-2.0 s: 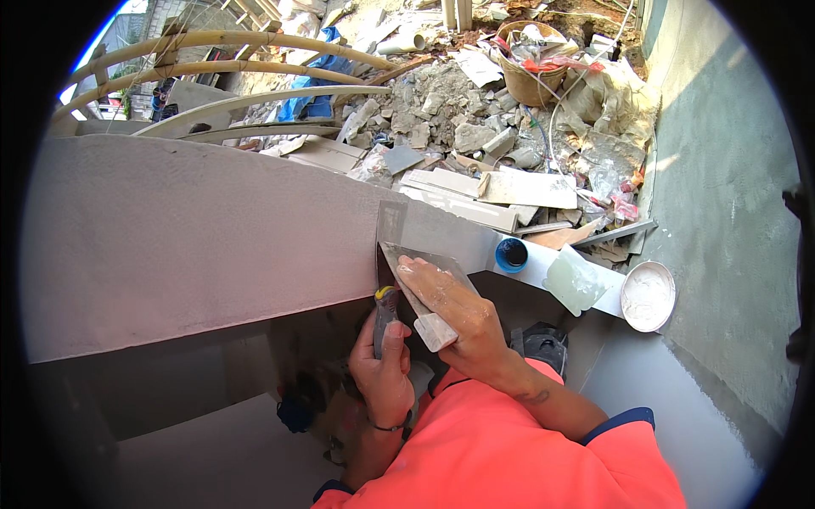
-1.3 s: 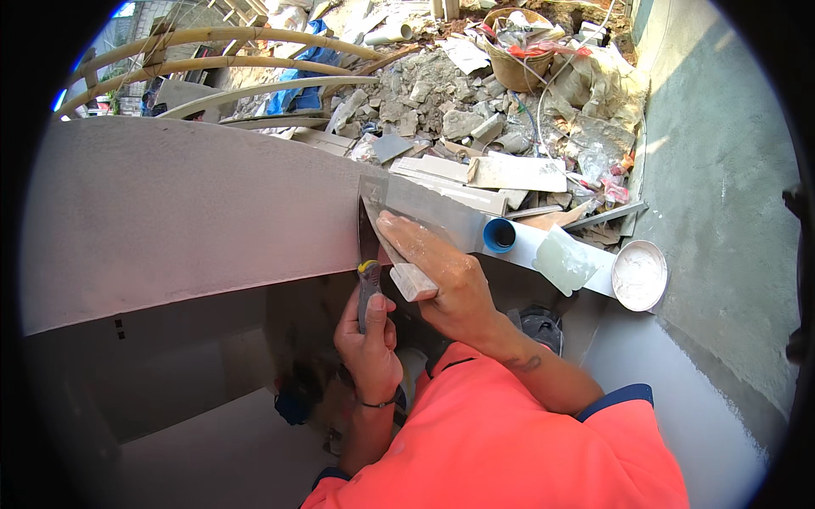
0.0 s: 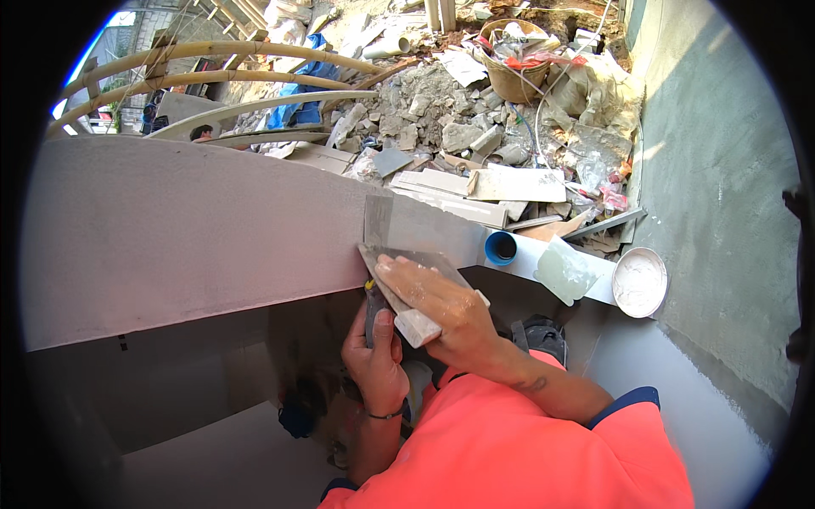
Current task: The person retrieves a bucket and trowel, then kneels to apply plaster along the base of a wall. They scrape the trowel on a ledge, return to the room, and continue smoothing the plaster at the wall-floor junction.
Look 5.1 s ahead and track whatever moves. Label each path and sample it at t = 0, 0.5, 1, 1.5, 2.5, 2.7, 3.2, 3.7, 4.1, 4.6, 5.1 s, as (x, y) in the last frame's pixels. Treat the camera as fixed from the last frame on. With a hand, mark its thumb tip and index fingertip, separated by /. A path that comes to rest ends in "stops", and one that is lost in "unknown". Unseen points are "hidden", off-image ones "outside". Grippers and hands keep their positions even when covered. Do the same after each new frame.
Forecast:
wide metal scraper with wooden grip: (415, 286) (432, 249) (457, 294) (481, 315) (577, 317) (586, 313) (555, 315) (538, 260) (570, 257) (595, 263) (587, 271)
putty knife with grey and yellow handle: (373, 285) (373, 287) (390, 284) (431, 274) (634, 278) (658, 279) (649, 344) (518, 308) (594, 228) (635, 226) (652, 256)
left hand: (381, 309)/(376, 287) (380, 314)/(376, 299) (403, 321)/(387, 305) (452, 320)/(423, 291) (542, 310)/(577, 312) (503, 330)/(559, 317) (530, 340)/(533, 308) (521, 305)/(513, 264) (556, 290)/(552, 249) (575, 296)/(576, 258) (565, 329)/(583, 300)
right hand: (403, 310)/(380, 252) (438, 280)/(430, 230) (451, 307)/(421, 261) (486, 325)/(459, 269) (628, 295)/(602, 277) (639, 297)/(616, 275) (632, 345)/(680, 294) (540, 368)/(535, 308) (579, 320)/(587, 251) (626, 229)/(625, 180) (638, 240)/(644, 224)

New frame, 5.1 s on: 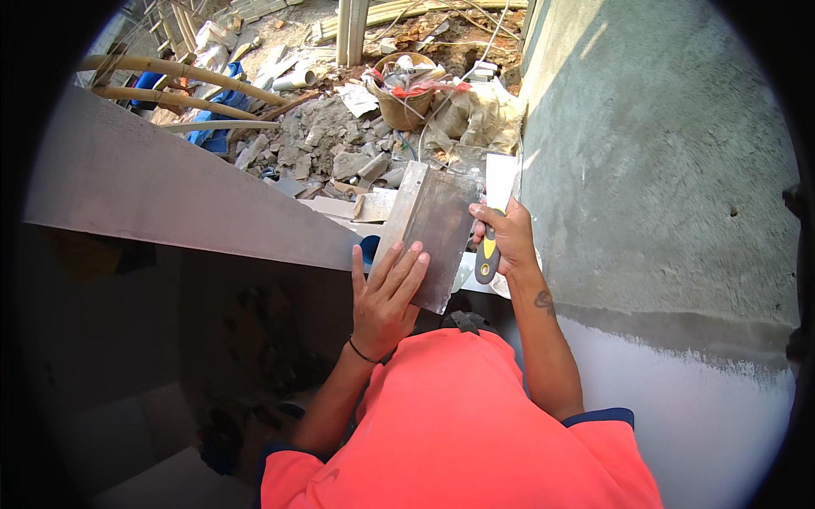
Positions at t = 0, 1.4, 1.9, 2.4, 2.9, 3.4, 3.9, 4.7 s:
wide metal scraper with wooden grip: (427, 235) (377, 201) (395, 171) (387, 172) (381, 196) (429, 243) (404, 214) (422, 272)
putty knife with grey and yellow handle: (493, 219) (448, 239) (441, 236) (433, 236) (500, 190) (530, 214) (513, 237) (547, 214)
left hand: (416, 288)/(420, 254) (321, 194)/(363, 178) (336, 161)/(375, 150) (325, 169)/(367, 156) (353, 214)/(357, 195) (395, 271)/(385, 237) (389, 210)/(394, 206) (403, 234)/(417, 238)
right hand: (474, 206)/(482, 195) (441, 236)/(446, 237) (439, 235)/(443, 238) (431, 244)/(436, 224) (482, 189)/(479, 188) (518, 227)/(504, 215) (504, 254)/(507, 226) (526, 218)/(534, 208)

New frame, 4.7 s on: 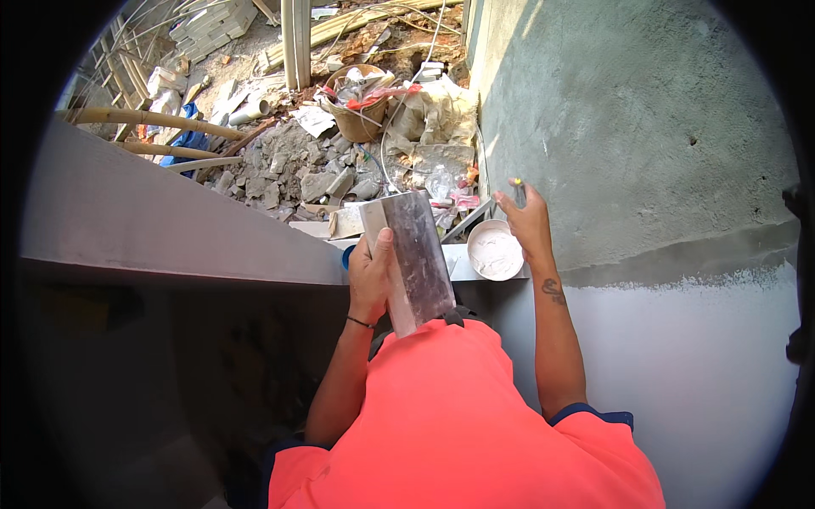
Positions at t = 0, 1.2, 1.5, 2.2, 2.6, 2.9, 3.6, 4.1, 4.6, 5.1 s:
wide metal scraper with wooden grip: (409, 261) (429, 286) (430, 287) (469, 270) (476, 260) (489, 249) (491, 250) (491, 250) hidden hidden
putty knife with grey and yellow handle: (517, 187) (518, 269) (517, 276) (528, 273) (533, 277) (532, 281) (442, 308) (356, 385) (269, 391) (222, 375)
pale green plastic sheet: (450, 262) (450, 262) (431, 260) (492, 249) (498, 247) (468, 246) (468, 246) hidden hidden hidden
left hand: (383, 232)/(396, 234) (425, 287)/(419, 289) (426, 287)/(421, 290) (467, 270)/(463, 266) (471, 264)/(457, 264) (485, 260)/(468, 254) (407, 304)/(416, 308) (343, 387)/(343, 385) (275, 407)/(277, 406) (236, 437)/(240, 437)
right hand: (498, 195)/(504, 184) (512, 283)/(516, 279) (512, 288)/(513, 284) (517, 273)/(519, 277) (523, 277)/(526, 282) (521, 281)/(523, 287) (452, 320)/(454, 309) (364, 382)/(358, 378) (271, 386)/(271, 381) (222, 370)/(220, 366)

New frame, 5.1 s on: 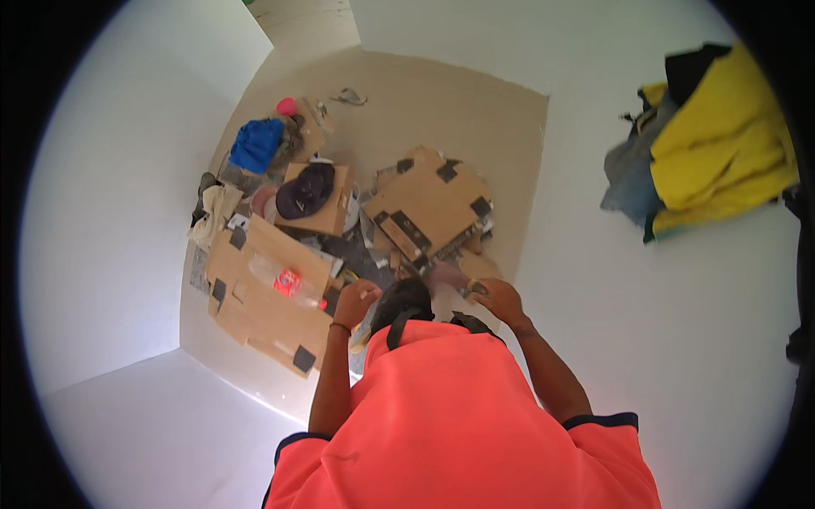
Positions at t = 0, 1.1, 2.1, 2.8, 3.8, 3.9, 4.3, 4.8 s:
putty knife with grey and yellow handle: (466, 286) (451, 31) (359, 13) outside outside outside outside outside
left hand: (377, 293)/(375, 292) (336, 152)/(342, 157) (249, 32)/(251, 36) (256, 65)/(256, 68) outside outside/(267, 2) (257, 2)/(257, 4) (239, 4)/(239, 5)
right hand: (475, 298)/(479, 288) (453, 41)/(455, 39) (358, 15)/(362, 15) outside outside outside outside outside

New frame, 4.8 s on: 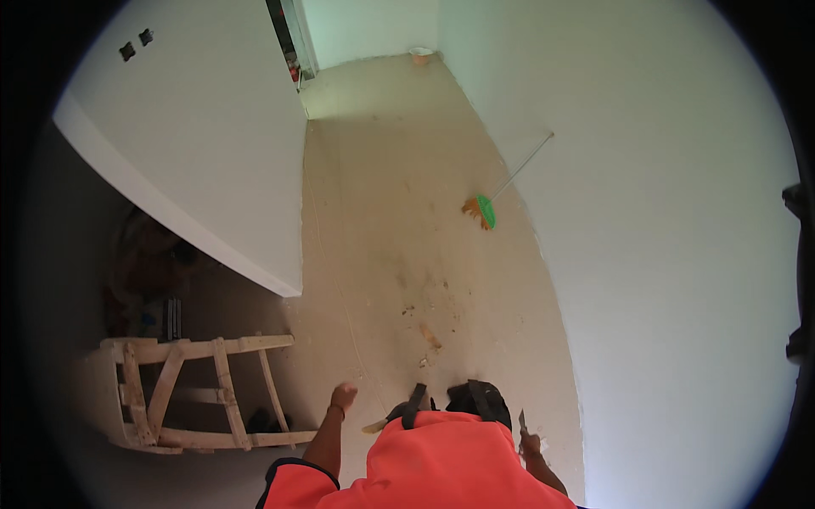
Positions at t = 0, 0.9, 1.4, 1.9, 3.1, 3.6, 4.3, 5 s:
putty knife with grey and yellow handle: (523, 429) (500, 190) (470, 145) (444, 133) hidden (403, 48) (371, 45) (363, 37)
left hand: (354, 389)/(353, 391) (386, 269)/(389, 277) (360, 152)/(359, 155) (334, 149)/(336, 154) (348, 81)/(348, 84) (353, 55)/(352, 60) (337, 59)/(337, 67) (338, 56)/(336, 63)
right hand: (522, 428)/(520, 441) (498, 196)/(509, 200) (465, 143)/(471, 151) (443, 135)/(448, 138) (410, 81)/(412, 83) (404, 47)/(407, 50) (371, 45)/(374, 45) (362, 35)/(368, 37)

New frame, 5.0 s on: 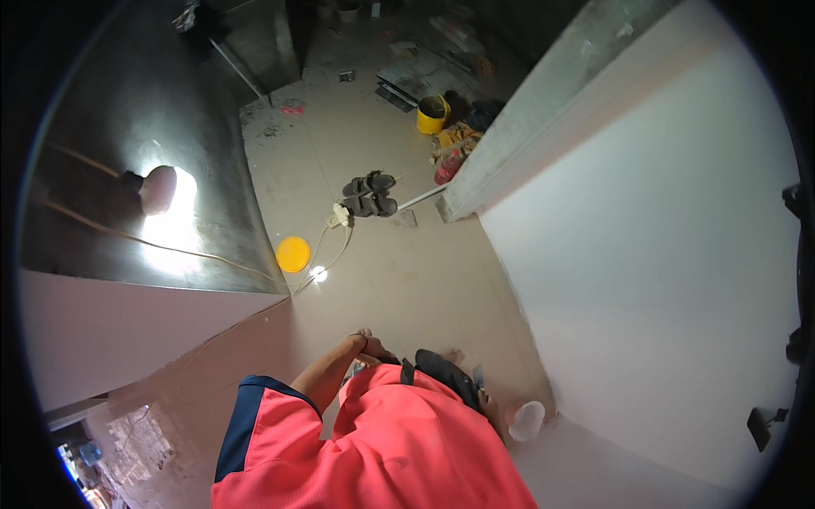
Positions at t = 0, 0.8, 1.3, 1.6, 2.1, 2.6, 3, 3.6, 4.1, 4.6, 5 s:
putty knife with grey and yellow handle: (480, 386) (497, 396) (508, 402) (497, 451) (520, 472) (522, 469) (531, 467) (554, 429) stops
white-coated plastic bucket: (526, 421) (526, 421) (526, 421) (526, 421) (526, 421) (526, 421) (532, 417) (525, 373) (538, 375) stops
left hand: (383, 352)/(367, 350) (431, 349)/(418, 346) (432, 349)/(423, 345) (431, 365)/(431, 362) (479, 415)/(463, 409) (539, 396)/(531, 394) (546, 393)/(540, 397) (548, 351)/(538, 353) (531, 404)/(534, 404) stops
right hand: (476, 391)/(483, 396) (505, 366)/(509, 367) (498, 411)/(498, 409) (488, 452)/(484, 450) (513, 478)/(513, 481) (524, 473)/(518, 473) (531, 471)/(526, 469) (549, 432)/(553, 431) (557, 431)/(559, 429) stops

